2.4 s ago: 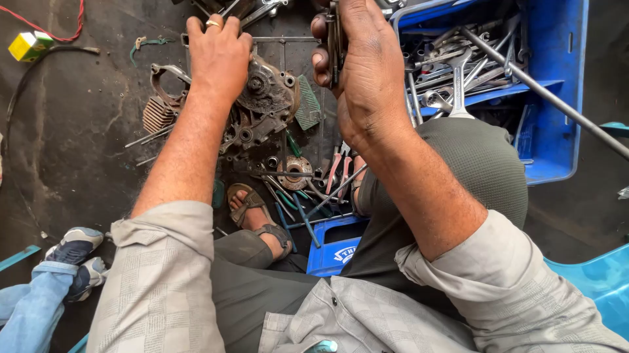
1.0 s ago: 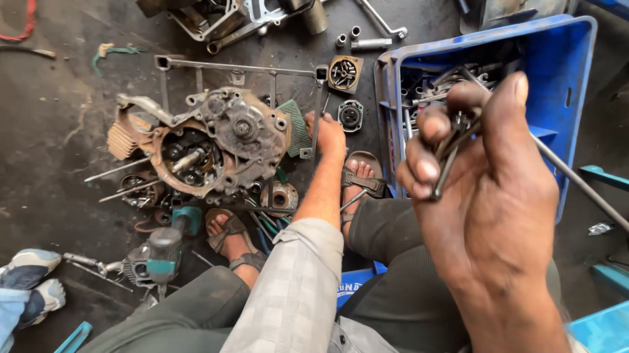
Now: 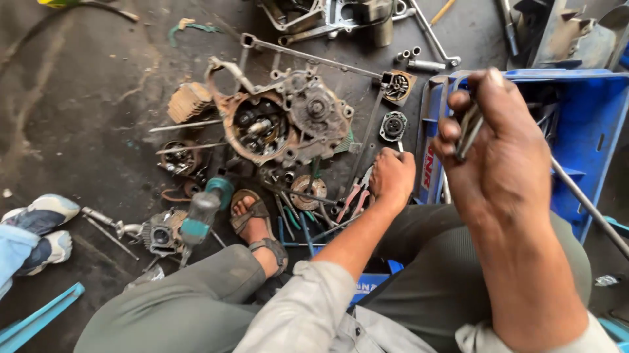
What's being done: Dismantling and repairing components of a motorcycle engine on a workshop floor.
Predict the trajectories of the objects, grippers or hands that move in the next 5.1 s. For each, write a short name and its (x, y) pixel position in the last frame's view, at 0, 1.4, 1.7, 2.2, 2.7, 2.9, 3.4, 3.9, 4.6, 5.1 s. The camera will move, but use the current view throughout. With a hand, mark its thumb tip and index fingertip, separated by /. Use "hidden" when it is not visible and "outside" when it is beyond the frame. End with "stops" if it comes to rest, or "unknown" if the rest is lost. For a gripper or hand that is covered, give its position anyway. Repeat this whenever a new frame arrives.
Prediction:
bunch of long bolts: (469, 130) (284, 95) (249, 84) hidden hidden hidden hidden hidden (255, 79) (197, 153)
single long steel bolt: (400, 148) (113, 158) hidden hidden hidden hidden hidden (126, 159) (129, 158) hidden
left hand: (400, 152)/(393, 158) (115, 177)/(94, 162) (128, 180)/(105, 166) (143, 174)/(127, 166) (137, 179)/(119, 169) (141, 176)/(123, 167) (140, 175)/(123, 168) (146, 171)/(127, 161) (149, 169)/(128, 159) (153, 164)/(135, 154)
right hand: (500, 75)/(479, 82) (246, 35)/(266, 52) (223, 93)/(238, 85) (263, 105)/(263, 88) (255, 100)/(266, 83) (255, 93)/(269, 83) (258, 91)/(269, 80) (237, 92)/(242, 81) (250, 100)/(253, 84) (182, 137)/(188, 144)

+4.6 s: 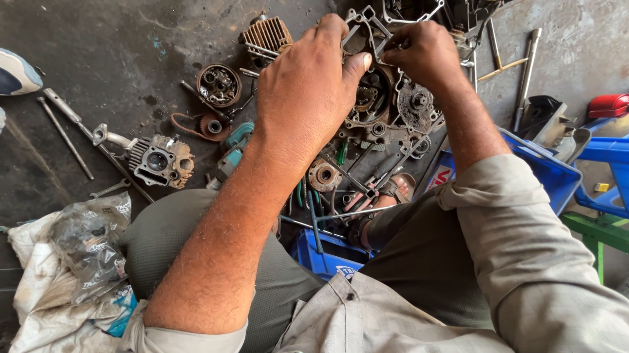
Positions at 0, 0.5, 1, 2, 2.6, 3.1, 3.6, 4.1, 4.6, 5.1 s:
bunch of long bolts: (401, 45) (488, 67) (584, 51) (565, 34) (588, 21) (556, 44) (477, 76) hidden hidden hidden
left hand: (365, 56)/(338, 35) (369, 54)/(341, 34) (365, 54)/(346, 29) (371, 56)/(347, 32) (361, 49)/(339, 38) (359, 61)/(338, 47) (378, 39)/(372, 60) (342, 81)/(363, 87) (353, 75)/(356, 84) outside/(280, 35)
right hand: (384, 59)/(391, 48) (495, 47)/(482, 55) outside/(610, 4) (603, 3)/outside outside outside (578, 11)/(486, 24) (446, 75)/(371, 86) (397, 112)/(372, 78) (563, 82)/(445, 13)

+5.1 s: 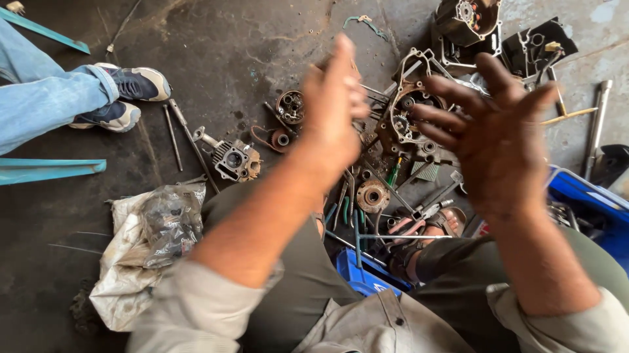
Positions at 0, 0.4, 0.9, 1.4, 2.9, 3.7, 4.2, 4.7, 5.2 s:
bunch of long bolts: hidden (248, 90) (257, 128) (252, 128) hidden (284, 95) stops
left hand: (345, 42)/(348, 72) (265, 86)/(250, 84) (266, 129)/(254, 127) (264, 128)/(251, 129) (429, 34)/(408, 26) (417, 144)/(418, 130) (420, 135)/(409, 121) (424, 64)/(407, 40) (387, 50)/(351, 39)
right hand: (560, 102)/(480, 58) (581, 120)/(528, 100) (568, 146)/(547, 139) (577, 112)/(534, 109) outside/(628, 77) (504, 137)/(490, 134) (567, 110)/(561, 97) (554, 101)/(545, 115) (554, 106)/(550, 112)

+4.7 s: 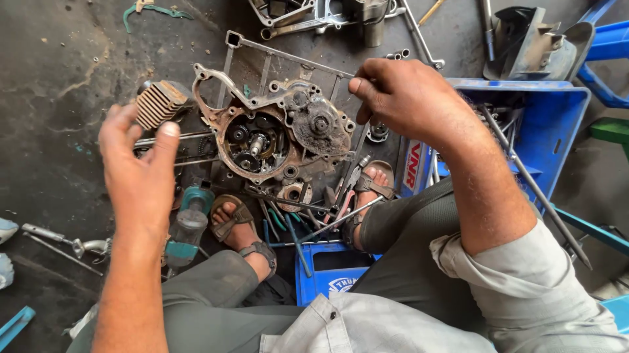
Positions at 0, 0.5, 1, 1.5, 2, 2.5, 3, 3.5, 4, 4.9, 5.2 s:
metal engine crankcase with long studs: (277, 132) (277, 132) (277, 132) (277, 132) (277, 132) (282, 129) (281, 131) (266, 136) (291, 234) (298, 160) (298, 163)
left hand: (180, 132)/(144, 108) (129, 141)/(93, 137) (132, 144)/(97, 134) (135, 140)/(100, 139) (117, 142)/(132, 152) (125, 139)/(148, 145) (147, 134)/(161, 145) (92, 152)/(107, 152) outside (88, 187)/(130, 146) (106, 176)/(144, 150)
right hand: (350, 85)/(359, 92) (351, 93)/(360, 87) (352, 104)/(357, 91) (350, 99)/(355, 85) (363, 71)/(366, 80) (355, 91)/(342, 112) (344, 102)/(324, 110) (373, 93)/(346, 100) (413, 96)/(358, 112) (392, 88)/(368, 101) (399, 90)/(362, 108)

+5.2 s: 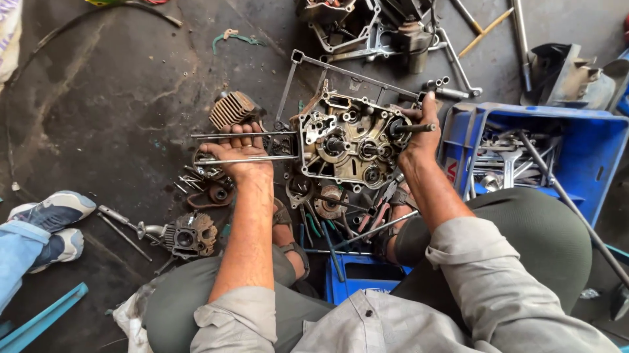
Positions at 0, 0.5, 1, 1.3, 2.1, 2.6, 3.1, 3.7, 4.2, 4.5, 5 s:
metal engine crankcase with long studs: (352, 140) (339, 138) (333, 136) (333, 154) (333, 154) (333, 154) (333, 154) (333, 154) (328, 151) (327, 143) (327, 143)
left hand: (198, 147)/(229, 131) (201, 148)/(232, 127) (214, 148)/(245, 142) (204, 131)/(214, 136) (295, 224)/(290, 206) (298, 236)/(289, 218) (300, 274)/(280, 246) (297, 163)/(276, 152) (308, 149)/(285, 144) (308, 149)/(293, 143) (310, 148)/(298, 141)
right hand: (435, 94)/(403, 110) (428, 94)/(389, 107) (412, 97)/(382, 103) (405, 101)/(394, 103) (432, 198)/(426, 188) (435, 205)/(436, 188) (448, 198)/(447, 180) (411, 156)/(417, 132) (390, 138)/(407, 115) (386, 131)/(398, 119) (388, 134)/(398, 125)

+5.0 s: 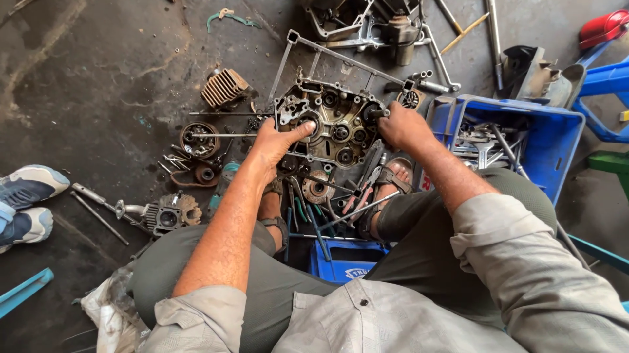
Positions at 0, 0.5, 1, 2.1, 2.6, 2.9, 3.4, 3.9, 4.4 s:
metal engine crankcase with long studs: (329, 123) (329, 122) (329, 125) (329, 132) (339, 145) (350, 145) (349, 119) (344, 118) (333, 131)
left hand: (313, 127)/(298, 121) (315, 127)/(295, 123) (317, 133)/(289, 127) (314, 129)/(280, 126) (315, 138)/(286, 131) (310, 135)/(286, 132) (295, 113)/(275, 112) (292, 115)/(268, 113) (304, 122)/(291, 118)
right hand: (386, 120)/(394, 112) (383, 117)/(392, 118) (388, 116)/(394, 121) (387, 155)/(405, 161) (542, 133)/(544, 124) (531, 218)/(527, 226) (400, 261)/(414, 256) (388, 250)/(393, 244) (432, 259)/(432, 250)

